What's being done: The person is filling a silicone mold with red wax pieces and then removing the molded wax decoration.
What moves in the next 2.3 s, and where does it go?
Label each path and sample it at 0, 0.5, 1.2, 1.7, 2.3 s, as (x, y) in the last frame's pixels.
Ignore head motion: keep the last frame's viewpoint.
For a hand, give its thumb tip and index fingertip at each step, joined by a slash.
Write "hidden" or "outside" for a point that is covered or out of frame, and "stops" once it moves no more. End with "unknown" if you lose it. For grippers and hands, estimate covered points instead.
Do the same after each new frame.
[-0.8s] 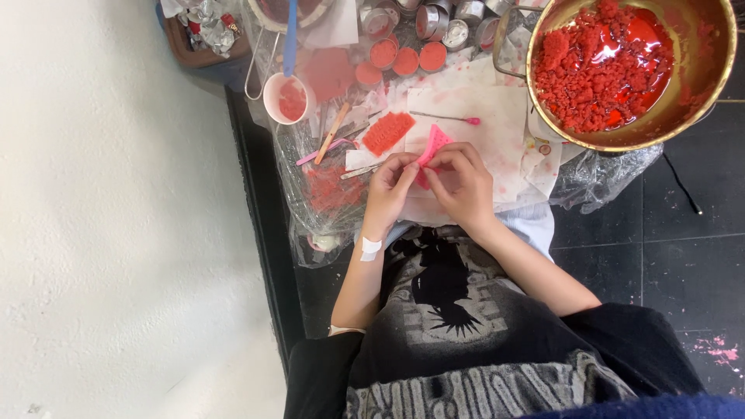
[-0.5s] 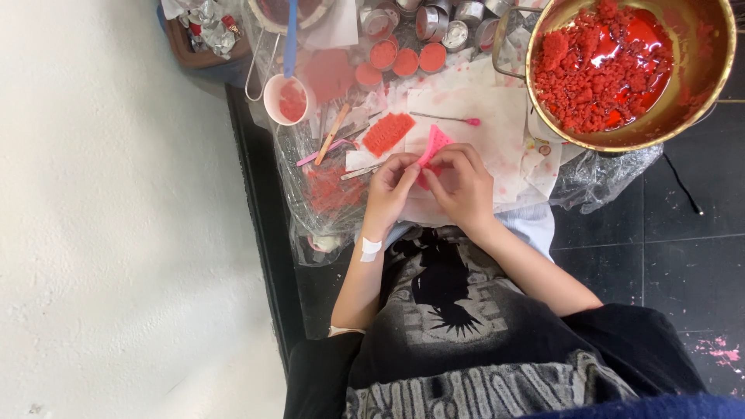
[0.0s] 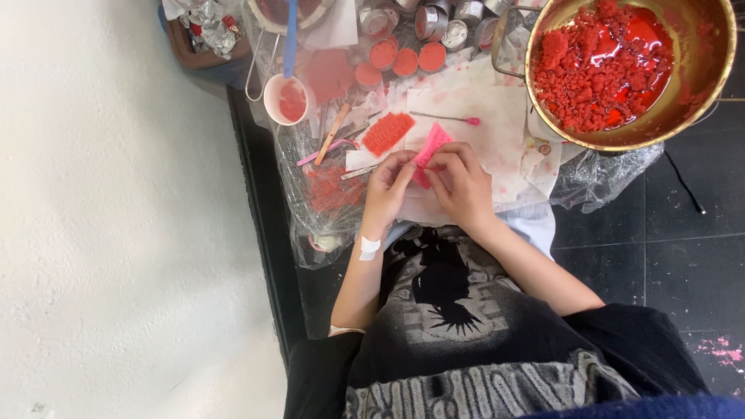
small red molded wax piece: hidden (482, 173) (498, 170) (456, 185) (448, 190)
left hand: (414, 164)/(421, 158) (410, 164)/(413, 156) (415, 166)/(411, 154) (442, 193)/(439, 170) (444, 193)/(446, 181)
right hand: (428, 170)/(436, 161) (483, 179)/(498, 169) (501, 175)/(509, 161) (463, 188)/(474, 165) (457, 194)/(465, 171)

